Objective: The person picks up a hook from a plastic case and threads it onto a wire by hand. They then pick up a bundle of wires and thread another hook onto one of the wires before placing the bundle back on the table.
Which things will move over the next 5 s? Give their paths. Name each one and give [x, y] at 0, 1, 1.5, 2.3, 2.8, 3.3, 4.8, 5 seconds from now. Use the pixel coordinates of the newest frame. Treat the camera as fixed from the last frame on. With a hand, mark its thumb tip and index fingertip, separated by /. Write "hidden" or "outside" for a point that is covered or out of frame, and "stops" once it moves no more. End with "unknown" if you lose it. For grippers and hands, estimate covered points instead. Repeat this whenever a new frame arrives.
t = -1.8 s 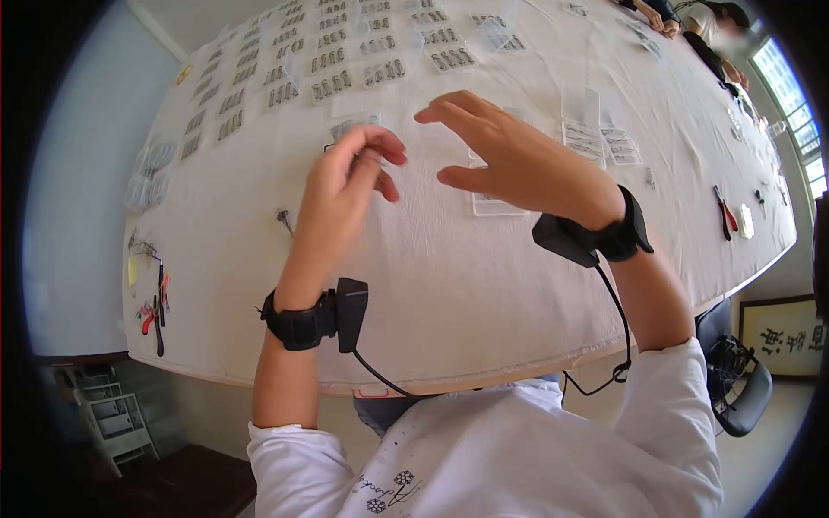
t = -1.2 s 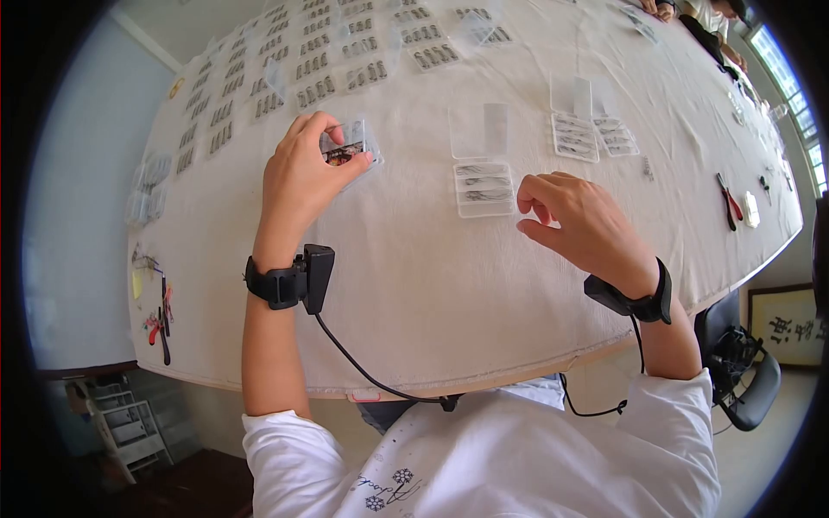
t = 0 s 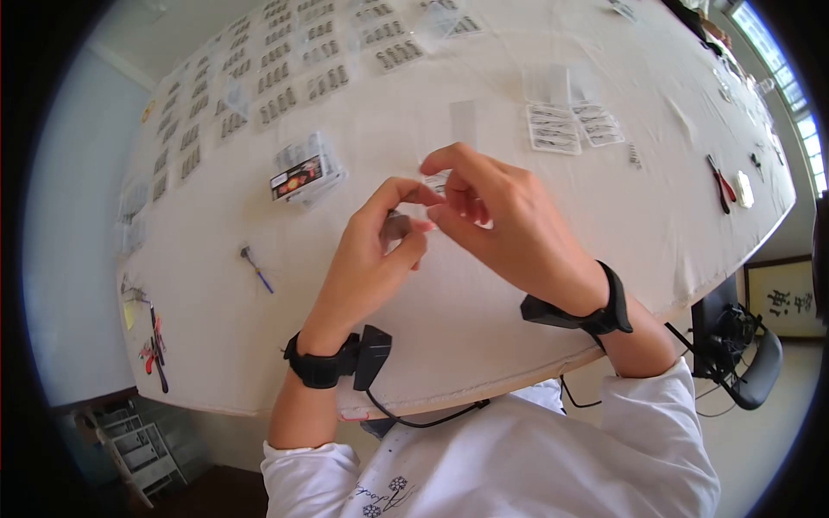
wire bundle with blue end: [395, 227] hidden hidden [380, 231] [371, 221] hidden [364, 231] [350, 224]
left hand: [423, 236]/[431, 198] [419, 218]/[428, 234] [407, 206]/[425, 232] [406, 204]/[413, 212] [386, 200]/[396, 194] [396, 214]/[408, 216] [413, 213]/[408, 215] [396, 204]/[395, 206]
right hand: [442, 212]/[448, 182] [436, 207]/[448, 197] [437, 208]/[446, 196] [426, 210]/[438, 200] [482, 154]/[482, 152] [471, 208]/[476, 201] [436, 212]/[443, 205] [429, 210]/[440, 204]

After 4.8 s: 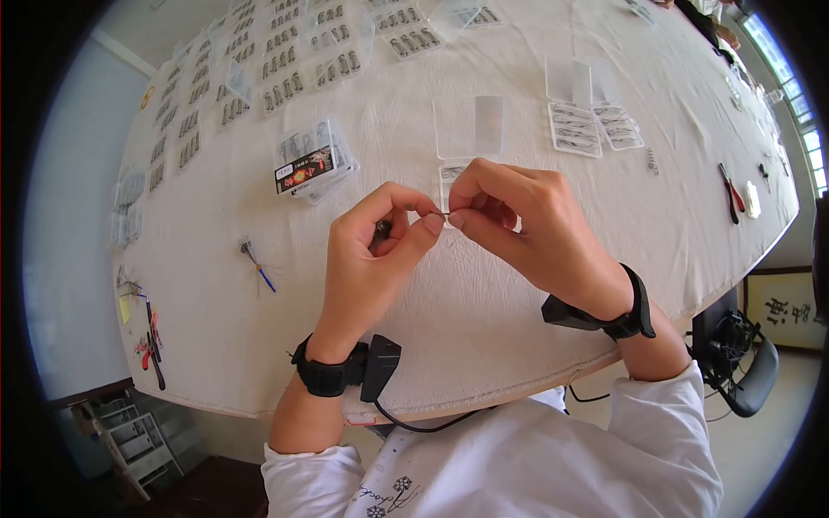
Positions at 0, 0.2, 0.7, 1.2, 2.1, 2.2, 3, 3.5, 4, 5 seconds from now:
wire bundle with blue end: [381, 232] [366, 224] [368, 222] [348, 216] [375, 231] [380, 232] [381, 234] [384, 237] [383, 237] [373, 233]
left hand: [436, 215]/[429, 216] [418, 204]/[415, 206] [415, 201]/[413, 210] [386, 186]/[391, 194] [435, 211]/[428, 196] [442, 212]/[434, 202] [440, 213]/[431, 217] [440, 223]/[436, 221] [438, 222]/[437, 221] [425, 207]/[423, 217]
right hand: [463, 216]/[472, 209] [456, 214]/[469, 207] [461, 216]/[468, 206] [476, 206]/[484, 198] [453, 204]/[461, 205] [451, 207]/[459, 208] [453, 213]/[457, 212] [456, 213]/[463, 214] [457, 214]/[462, 215] [450, 212]/[449, 208]

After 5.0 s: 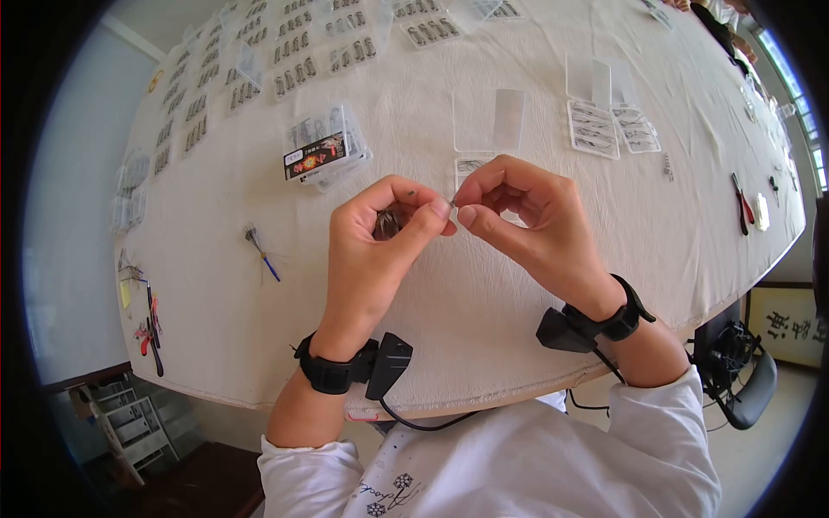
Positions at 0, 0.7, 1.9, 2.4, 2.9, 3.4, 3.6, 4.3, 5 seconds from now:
wire bundle with blue end: [386, 224] [389, 226] [400, 233] [402, 234] [407, 236] [409, 236] [408, 236] [397, 229] [391, 224]
small metal fishing hook: [452, 205] [455, 203] [461, 210] [464, 210] [473, 215] [476, 215] [476, 216] [482, 215] [460, 238]
left hand: [443, 200]/[439, 210] [451, 203]/[443, 212] [469, 213]/[458, 221] [468, 213]/[458, 223] [469, 222]/[464, 228] [466, 226]/[461, 229] [466, 225]/[461, 228] [456, 213]/[454, 190] [435, 191]/[441, 206]
right hand: [468, 207]/[467, 202] [470, 201]/[467, 197] [469, 204]/[464, 205] [474, 200]/[469, 202] [487, 187]/[481, 188] [488, 183]/[482, 185] [495, 181]/[489, 183] [480, 188]/[484, 189] [463, 219]/[469, 221]

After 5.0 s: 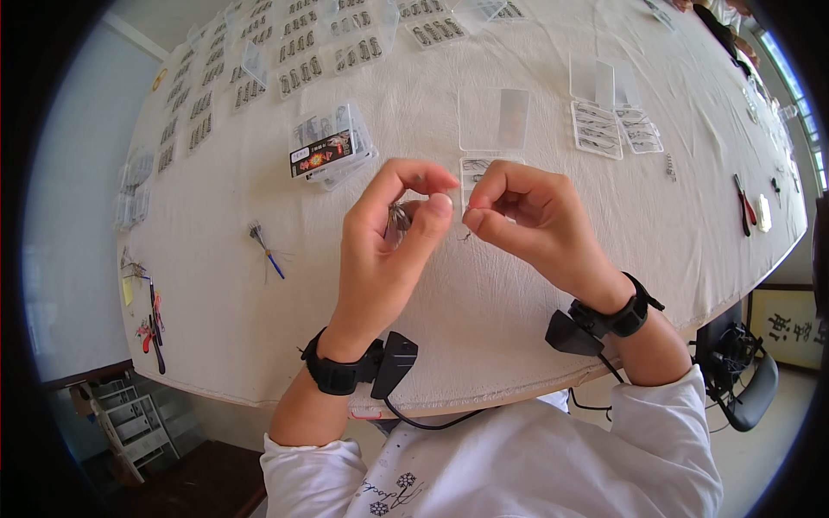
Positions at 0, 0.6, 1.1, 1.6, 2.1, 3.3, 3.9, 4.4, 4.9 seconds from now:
wire bundle with blue end: [398, 220] hidden hidden hidden hidden [405, 238] [400, 242] [403, 243] [395, 240]
left hand: [443, 188]/[447, 203] [436, 193]/[445, 226] [449, 200]/[446, 232] [451, 203]/[449, 238] [447, 204]/[456, 246] [449, 208]/[452, 204] [447, 209]/[449, 204] [449, 215]/[454, 208] [453, 208]/[448, 209]
right hand: [469, 216]/[475, 218] [473, 219]/[482, 223] [470, 219]/[480, 225] [473, 213]/[479, 218] [475, 207]/[477, 211] [470, 208]/[466, 214] [474, 206]/[466, 216] [479, 216]/[477, 221] [484, 201]/[474, 214]

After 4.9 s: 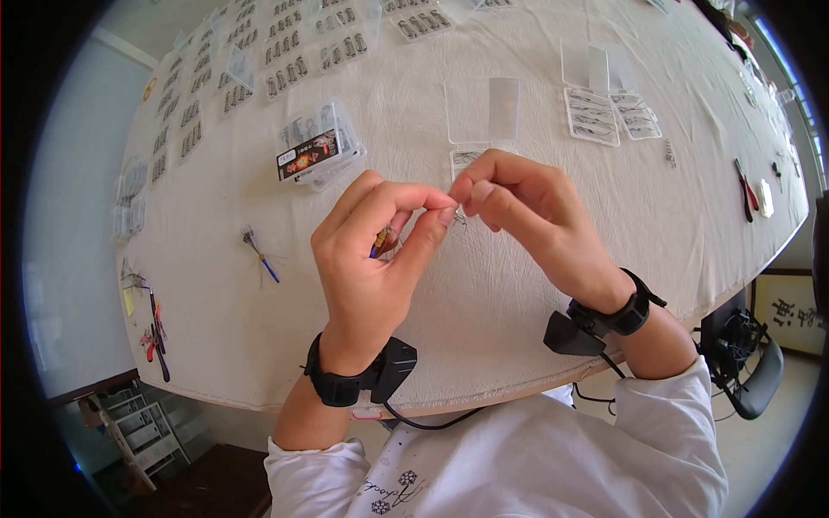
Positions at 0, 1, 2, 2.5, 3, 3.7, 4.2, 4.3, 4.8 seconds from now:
wire bundle with blue end: [382, 241] [371, 232] [372, 233] [397, 236] [390, 241] [451, 257] [424, 231] [428, 224] [393, 225]
small metal fishing hook: [460, 218] [447, 214] [446, 207] [451, 204] [457, 205] [459, 203] [470, 198] [470, 196] [457, 203]
left hand: [441, 205]/[435, 206] [429, 202]/[426, 202] [429, 202]/[423, 203] [445, 211]/[438, 202] [442, 210]/[439, 211] [448, 217]/[444, 223] [447, 220]/[443, 227] [440, 209]/[444, 211] [437, 205]/[435, 206]
right hand: [472, 196]/[463, 211] [484, 176]/[452, 213] [473, 190]/[452, 207] [476, 189]/[475, 199] [468, 204]/[470, 212] [474, 198]/[472, 208] [481, 186]/[481, 199] [481, 184]/[481, 197] [468, 195]/[471, 206]

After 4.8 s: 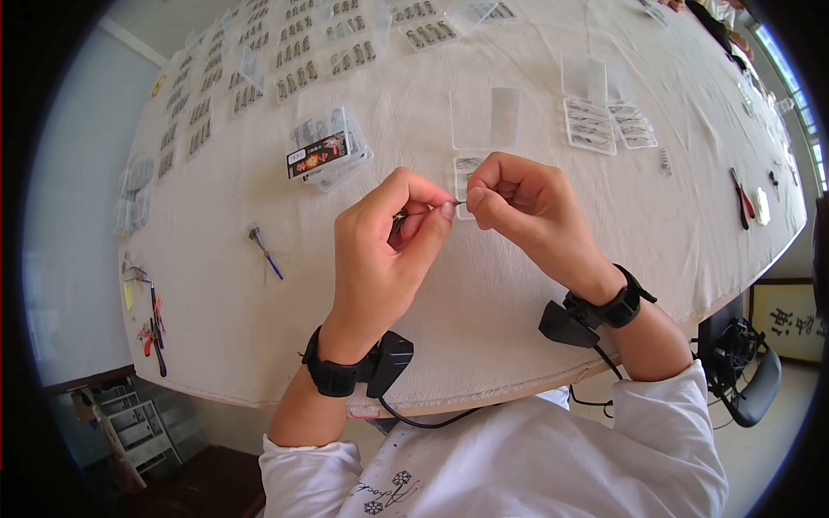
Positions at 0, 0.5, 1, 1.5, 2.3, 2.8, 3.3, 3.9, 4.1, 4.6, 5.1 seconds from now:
wire bundle with blue end: [399, 223] [394, 231] [393, 231] [413, 236] [416, 238] [414, 235] [412, 236] [410, 236] [408, 238] [385, 227] [424, 239]
small metal fishing hook: [460, 203] [460, 205] [459, 205] hidden hidden hidden hidden [479, 198] [486, 196] hidden hidden
left hand: [441, 205]/[439, 206] [444, 208]/[443, 210] [442, 207]/[443, 208] [450, 211]/[446, 214] [460, 214]/[466, 223] [459, 207]/[468, 218] [459, 206]/[467, 222] [459, 209]/[467, 218] [454, 207]/[462, 220] [433, 197]/[455, 212] [420, 179]/[438, 191]
right hand: [470, 196]/[473, 207] [470, 198]/[471, 210] [468, 200]/[470, 211] [461, 212]/[475, 224] [473, 190]/[479, 224] [486, 175]/[497, 220] [489, 175]/[491, 213] [495, 176]/[496, 208] [488, 180]/[487, 215] [522, 157]/[514, 185] [513, 155]/[487, 189]

